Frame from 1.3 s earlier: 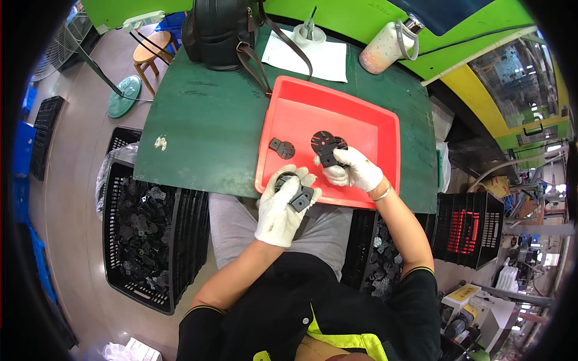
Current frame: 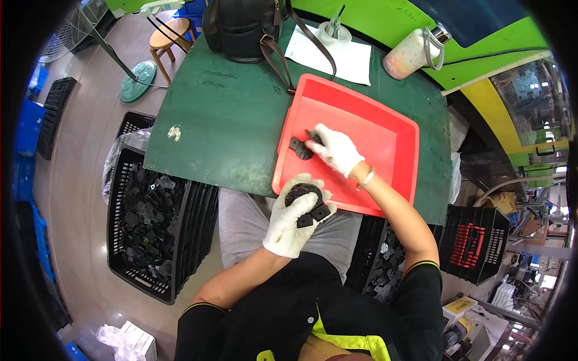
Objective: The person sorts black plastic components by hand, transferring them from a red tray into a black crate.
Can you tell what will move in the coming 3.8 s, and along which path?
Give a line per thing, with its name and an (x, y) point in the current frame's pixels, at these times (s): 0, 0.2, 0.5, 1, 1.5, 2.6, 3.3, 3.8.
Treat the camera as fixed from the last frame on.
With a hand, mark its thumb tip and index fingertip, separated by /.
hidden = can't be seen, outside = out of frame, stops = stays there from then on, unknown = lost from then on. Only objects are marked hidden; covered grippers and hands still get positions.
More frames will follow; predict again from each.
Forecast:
stack of black plastic parts: (307, 203) (307, 205) (311, 207) (318, 242) (334, 248) (326, 241) (323, 241) (311, 236)
black plastic disc with square tab: (301, 148) (300, 145) (350, 162) hidden hidden hidden hidden hidden
left hand: (311, 196)/(305, 175) (311, 202)/(304, 176) (298, 189)/(308, 176) (305, 213)/(323, 211) (329, 233)/(339, 227) (330, 255)/(321, 224) (326, 253)/(321, 224) (318, 247)/(314, 225)
right hand: (309, 144)/(316, 137) (301, 149)/(309, 139) (346, 167)/(339, 149) (328, 252)/(320, 238) (392, 251)/(406, 247) (339, 251)/(340, 223) (339, 251)/(337, 222) (319, 250)/(325, 223)

